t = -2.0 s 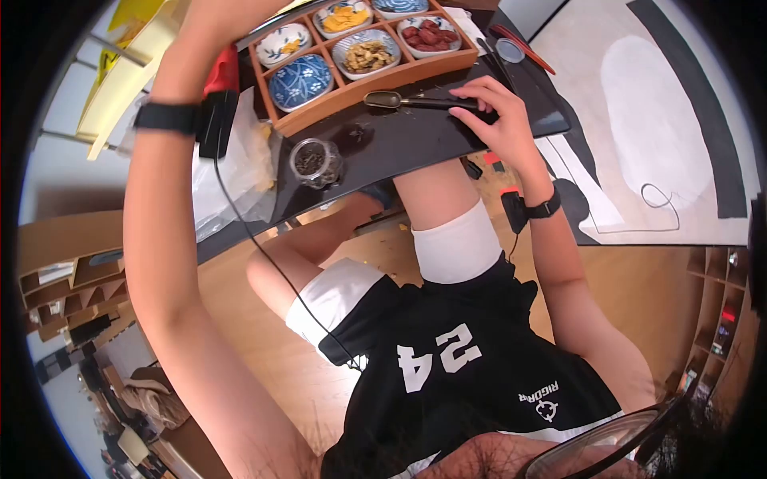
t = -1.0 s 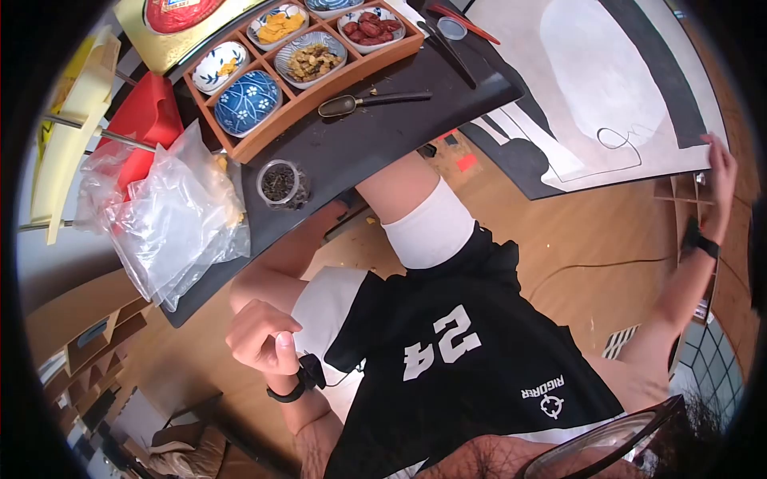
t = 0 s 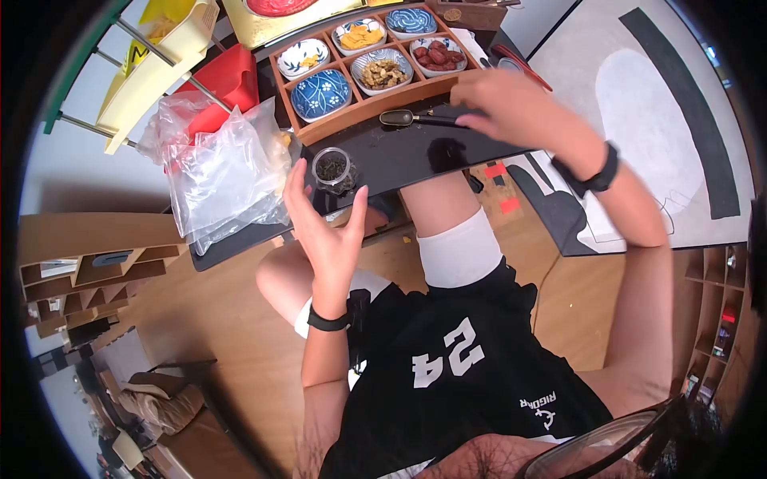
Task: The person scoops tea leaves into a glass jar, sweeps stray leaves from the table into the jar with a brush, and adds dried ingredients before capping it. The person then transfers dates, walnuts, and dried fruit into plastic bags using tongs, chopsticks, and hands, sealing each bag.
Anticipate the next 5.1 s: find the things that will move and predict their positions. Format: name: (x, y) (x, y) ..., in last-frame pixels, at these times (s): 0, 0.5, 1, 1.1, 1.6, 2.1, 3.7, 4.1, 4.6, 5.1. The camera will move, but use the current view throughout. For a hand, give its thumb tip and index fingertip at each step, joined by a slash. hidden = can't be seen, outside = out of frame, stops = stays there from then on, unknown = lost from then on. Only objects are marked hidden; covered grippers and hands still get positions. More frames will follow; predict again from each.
small glass jar of tea leaves: (334, 170) (336, 171) (335, 171) (337, 171) (338, 172) (337, 175) (338, 177) (406, 239) (428, 219) (416, 230)
brass tea scoop with black handle: (429, 120) (429, 120) (429, 120) (429, 120) (422, 89) outside hidden (453, 94) (478, 99) (500, 98)
left hand: (360, 190)/(306, 161) (370, 172)/(309, 144) (365, 175)/(308, 147) (365, 176)/(309, 148) (365, 179)/(314, 151) (363, 182)/(318, 154) (364, 186)/(318, 155) (430, 249)/(394, 211) (445, 239)/(421, 201) (431, 251)/(413, 210)
right hand: (467, 116)/(464, 99) (458, 125)/(459, 110) outside (463, 51)/(466, 43) (444, 94)/(444, 79) outside outside (471, 102)/(470, 90) (491, 102)/(485, 93) (498, 88)/(491, 85)

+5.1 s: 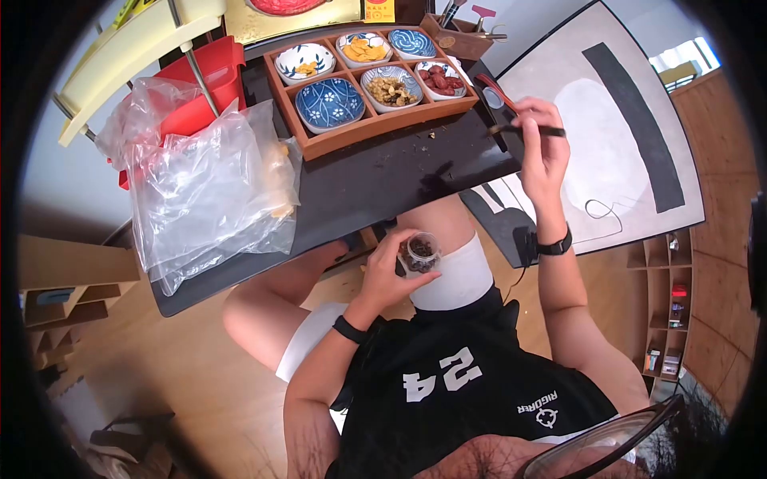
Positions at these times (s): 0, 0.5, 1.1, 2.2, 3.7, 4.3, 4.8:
small glass jar of tea leaves: (418, 254) (418, 263) (423, 265) (406, 246) (397, 228) (400, 220) (402, 221)
brass tea scoop with black handle: (525, 129) (436, 136) (513, 197) (473, 75) (488, 144) (475, 133) (480, 133)
left hand: (436, 273)/(417, 233) (437, 285)/(420, 243) (439, 287)/(423, 245) (424, 265)/(403, 229) (414, 241)/(384, 209) (417, 234)/(389, 204) (420, 235)/(394, 208)
right hand: (520, 120)/(512, 116) (436, 137)/(437, 125) (499, 189)/(488, 180) (448, 68)/(443, 70) (464, 132)/(459, 132) (464, 120)/(456, 120) (476, 119)/(463, 120)

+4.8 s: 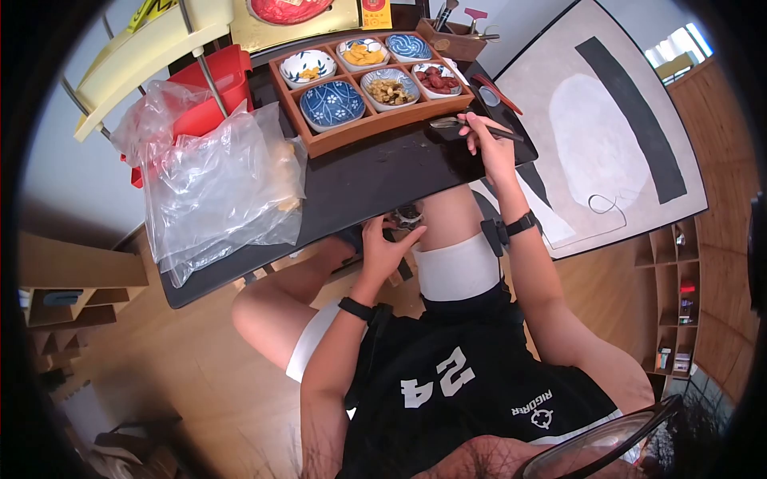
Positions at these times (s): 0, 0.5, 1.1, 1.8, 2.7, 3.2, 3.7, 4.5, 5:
small glass jar of tea leaves: (405, 217) (421, 213) (431, 206) (430, 208) (433, 210) (440, 206) stops
brass tea scoop with black handle: (475, 127) (485, 128) (479, 135) (496, 147) (482, 182) (484, 179) (496, 188) (489, 194) (482, 197)
left hand: (423, 229)/(397, 204) (440, 216)/(414, 191) (450, 205)/(418, 184) (454, 204)/(422, 183) (453, 203)/(424, 183) (463, 203)/(431, 187) (464, 204)/(429, 183) stops
right hand: (471, 115)/(459, 117) (481, 116)/(469, 118) (471, 124)/(461, 127) (487, 137)/(479, 142) (472, 166)/(472, 165) (470, 163)/(473, 165) (475, 169)/(479, 173) (471, 183)/(478, 186) (466, 183)/(474, 187)

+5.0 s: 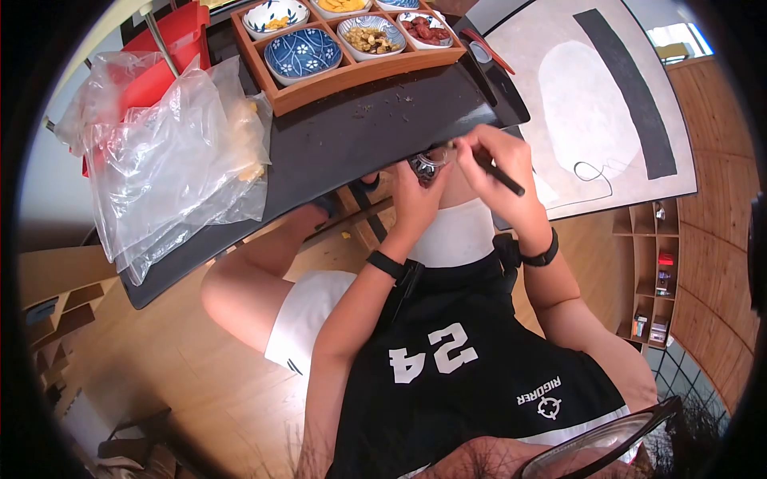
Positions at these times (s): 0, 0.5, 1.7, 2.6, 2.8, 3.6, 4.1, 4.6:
small glass jar of tea leaves: (427, 165) (419, 169) (412, 172) stops
brass tea scoop with black handle: (478, 159) (454, 92) (438, 90) (469, 171) (473, 142) (457, 150) (478, 165) (443, 86)
left hand: (451, 164)/(413, 139) (446, 165)/(405, 137) (437, 169)/(395, 143) stops
right hand: (461, 143)/(469, 148) (432, 81)/(439, 84) (418, 81)/(426, 85) (453, 156)/(458, 159) (453, 128)/(457, 130) (441, 139)/(446, 140) (461, 153)/(461, 151) (425, 78)/(432, 79)

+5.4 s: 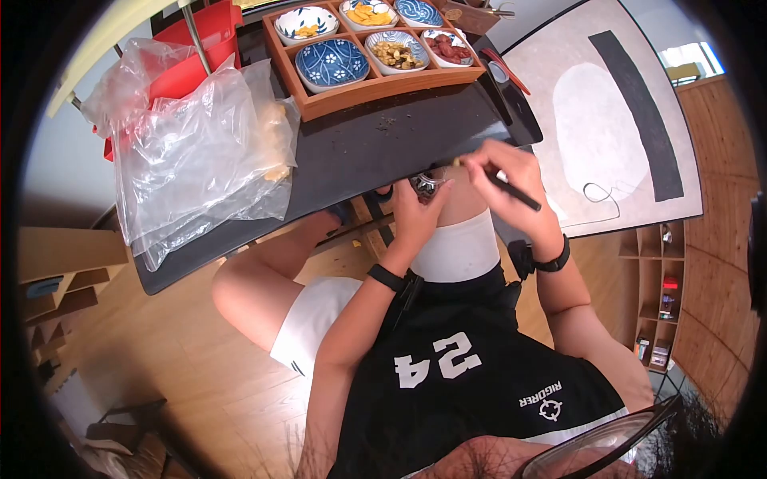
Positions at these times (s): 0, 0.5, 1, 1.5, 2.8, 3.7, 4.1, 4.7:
small glass jar of tea leaves: (425, 184) (426, 185) (426, 185) (432, 182) (432, 183) (433, 182) (432, 183) (409, 187)
brass tea scoop with black handle: (488, 176) (519, 105) (513, 102) (510, 120) (502, 121) (488, 146) (484, 149) (422, 137)
right hand: (472, 162)/(475, 164) (510, 92)/(515, 102) (505, 92)/(513, 99) (499, 110)/(510, 120) (491, 110)/(501, 122) (466, 139)/(483, 150) (463, 141)/(475, 148) (397, 135)/(392, 123)

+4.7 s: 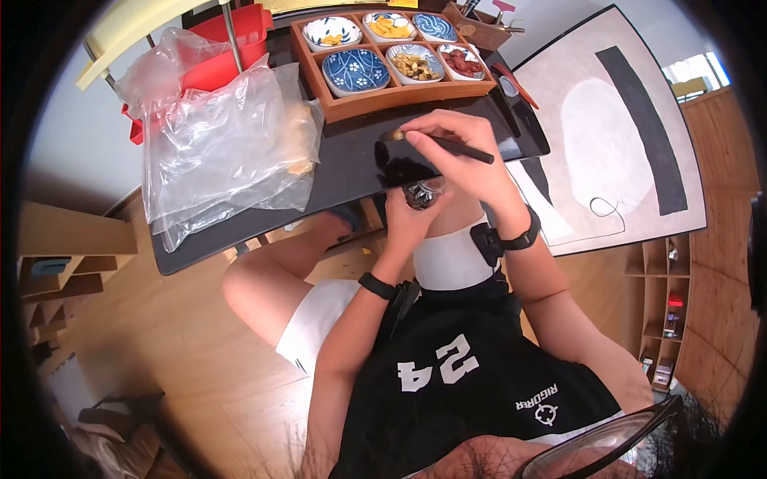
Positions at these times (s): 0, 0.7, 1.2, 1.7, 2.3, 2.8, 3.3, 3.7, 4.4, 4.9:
small glass jar of tea leaves: (422, 193) (410, 201) hidden hidden hidden hidden (419, 197) (425, 197) (418, 197) (404, 208)
brass tea scoop with black handle: (436, 143) (410, 171) (397, 186) (394, 177) (372, 172) (396, 154) (419, 140) (436, 127) (443, 150) (456, 149)
left hand: (445, 194)/(422, 177) (434, 195)/(413, 182) (429, 192)/(401, 176) (437, 193)/(425, 177) (445, 196)/(420, 171) (439, 193)/(425, 175) (441, 195)/(422, 188) (446, 196)/(422, 187) (440, 194)/(418, 187) (428, 203)/(402, 190)
right hand: (414, 139)/(410, 129) (399, 170)/(391, 154) (390, 186)/(382, 167) (391, 178)/(382, 153) (369, 179)/(362, 149) (392, 158)/(385, 134) (418, 137)/(407, 120) (429, 126)/(422, 112) (439, 141)/(434, 126) (452, 145)/(444, 130)

